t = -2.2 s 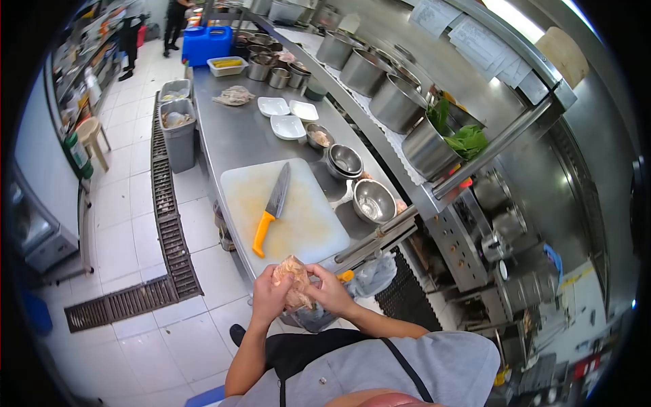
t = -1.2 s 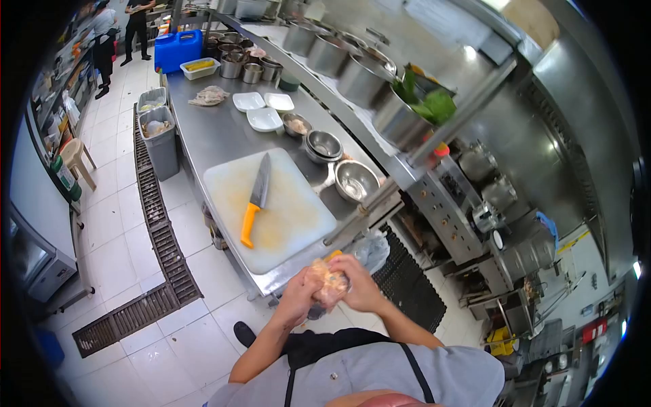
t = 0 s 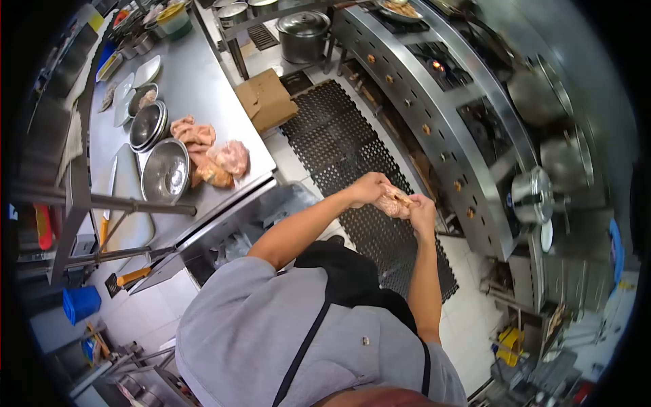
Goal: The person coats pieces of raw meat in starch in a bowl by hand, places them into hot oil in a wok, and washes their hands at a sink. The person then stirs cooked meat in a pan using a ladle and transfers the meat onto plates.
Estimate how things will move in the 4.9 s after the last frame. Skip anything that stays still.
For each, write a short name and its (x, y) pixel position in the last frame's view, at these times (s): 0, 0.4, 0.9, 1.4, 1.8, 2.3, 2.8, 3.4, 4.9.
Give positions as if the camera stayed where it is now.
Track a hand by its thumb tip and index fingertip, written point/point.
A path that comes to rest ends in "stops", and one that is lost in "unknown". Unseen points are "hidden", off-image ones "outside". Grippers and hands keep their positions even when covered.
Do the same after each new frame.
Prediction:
clear plastic meat bag: (395, 202) (355, 75) (247, 1) (230, 5) (224, 2) (217, 0) (237, 71) hidden hidden
steel bowl of starch: (233, 13) (233, 13) (233, 13) (233, 13) (233, 13) (234, 13) (226, 1) (274, 9) (339, 37)
left hand: (384, 190)/(391, 188) (335, 66)/(357, 68) (233, 3)/outside outside (225, 2)/(220, 3) (213, 0)/(213, 2) (241, 80)/(235, 83) (266, 80)/(267, 86) (329, 45)/(329, 46)
right hand: (410, 203)/(405, 200) (366, 66)/(362, 67) outside (237, 4)/(233, 5) outside (237, 7)/(240, 6) outside (290, 2)/(289, 3) (335, 51)/(328, 45)

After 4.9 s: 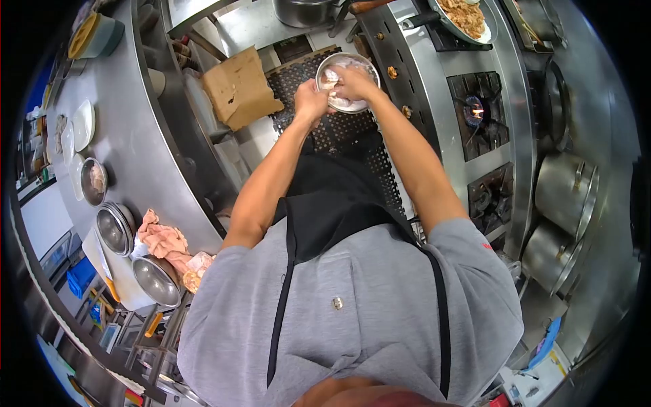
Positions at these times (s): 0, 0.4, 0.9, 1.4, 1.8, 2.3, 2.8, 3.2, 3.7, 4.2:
steel bowl of starch: (347, 82) (357, 85) (354, 81) (366, 75) (379, 73) (384, 81) (523, 112) (533, 113) (523, 126) (536, 128)
starch-coated meat piece: hidden hidden hidden hidden hidden (386, 67) (566, 111) (551, 128) (554, 122) (554, 122)
starch-coated meat piece: hidden hidden hidden hidden hidden hidden hidden hidden (515, 120) (556, 134)
left hand: (327, 91)/(327, 91) (334, 91)/(336, 88) (333, 87)/(332, 87) (345, 83)/(344, 83) (358, 79)/(355, 81) (360, 82)/(357, 84) (504, 101)/(502, 99) (520, 104)/(520, 103) (512, 115)/(512, 114) (524, 116)/(523, 114)
right hand: (337, 88)/(328, 71) (351, 92)/(346, 72) (353, 85)/(352, 67) (379, 73)/(375, 56) (371, 86)/(370, 70) (393, 72)/(389, 59) (570, 118)/(575, 112) (557, 127)/(557, 124) (526, 121)/(525, 112) (567, 134)/(567, 129)

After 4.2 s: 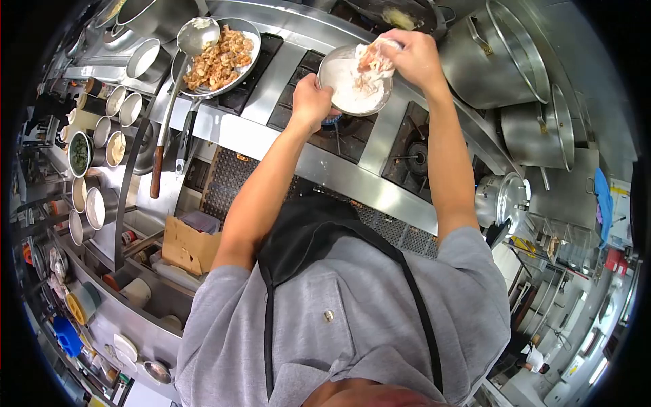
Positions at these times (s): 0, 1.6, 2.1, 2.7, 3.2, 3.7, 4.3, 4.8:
steel bowl of starch: (355, 80) (376, 22) (346, 38) (311, 61) (292, 91) (375, 157) (388, 194) (293, 170)
starch-coated meat piece: (374, 61) outside outside outside (367, 1) hidden hidden hidden
left hand: (331, 89)/(324, 92) (349, 30)/(341, 30) unknown
right hand: (380, 45)/(378, 37) outside unknown

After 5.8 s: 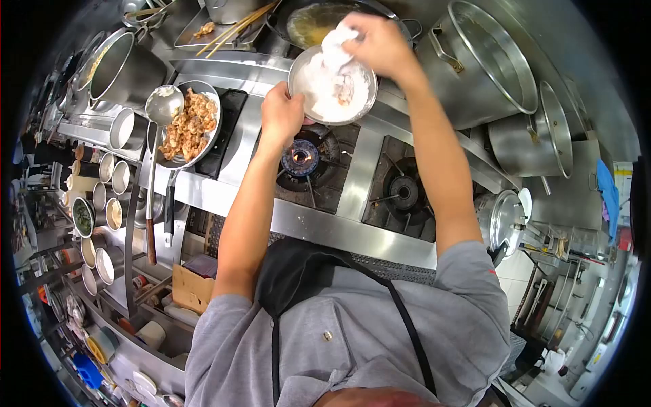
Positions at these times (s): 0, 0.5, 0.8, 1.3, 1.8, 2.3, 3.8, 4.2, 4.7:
clear plastic meat bag: hidden hidden hidden hidden hidden hidden outside outside (194, 361)
steel bowl of starch: (333, 85) (311, 96) (322, 85) (298, 129) (294, 142) (312, 112) hidden hidden (250, 218)
starch-coated meat piece: (338, 47) (369, 14) (351, 5) (385, 39) (363, 49) hidden hidden hidden hidden
left hand: (298, 96)/(298, 100) (285, 106)/(287, 107) (294, 97)/(294, 97) (269, 144)/(272, 142) (268, 158)/(268, 161) (282, 127)/(284, 125) outside outside (191, 353)/(181, 353)
right hand: (344, 44)/(343, 32) (379, 5)/(378, 2) outside (389, 28)/(392, 25) (306, 118)/(303, 115) (333, 68)/(330, 55) (154, 205)/(157, 200) (121, 284)/(121, 276) (195, 345)/(195, 343)

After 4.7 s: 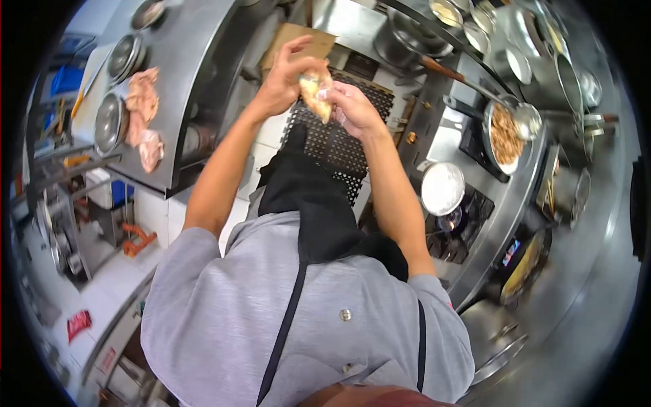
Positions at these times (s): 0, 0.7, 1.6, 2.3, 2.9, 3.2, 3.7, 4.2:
clear plastic meat bag: (315, 95) (335, 98) (464, 190) (340, 173) hidden hidden hidden hidden
left hand: (303, 77)/(311, 62) (335, 95)/(336, 87) (474, 176)/(472, 175) (337, 146)/(341, 146) (218, 191)/(220, 189) (395, 182)/(393, 174) (425, 186)/(419, 181) (423, 186)/(423, 181)
right hand: (324, 92)/(316, 87) (333, 104)/(344, 102) (460, 204)/(468, 200) (426, 178)/(429, 165) (429, 183)/(442, 173) (430, 189)/(435, 171) (454, 203)/(463, 192) (435, 194)/(452, 184)

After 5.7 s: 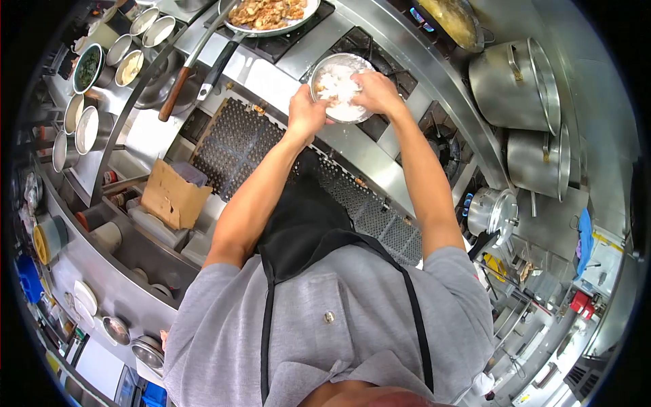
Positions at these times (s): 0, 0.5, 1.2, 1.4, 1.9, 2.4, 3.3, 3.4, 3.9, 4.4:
steel bowl of starch: (343, 89) (374, 63) (416, 35) (405, 48) (406, 56) (441, 20) (422, 24) (420, 24) (370, 45) (378, 65)
starch-coated meat piece: hidden (379, 56) (471, 14) (460, 39) (478, 40) hidden hidden hidden hidden hidden
starch-coated meat piece: hidden hidden hidden hidden (393, 56) (484, 11) outside outside (448, 3) hidden
left hand: (328, 99)/(322, 94) (356, 72)/(351, 70) (399, 40)/(395, 36) (386, 53)/(383, 51) (388, 63)/(384, 60) (425, 23)/(421, 20) unknown
right hand: (355, 100)/(352, 80) (390, 60)/(388, 46) (481, 17)/(483, 14) (469, 34)/(475, 34) (409, 63)/(403, 56) (496, 12)/(493, 10) unknown

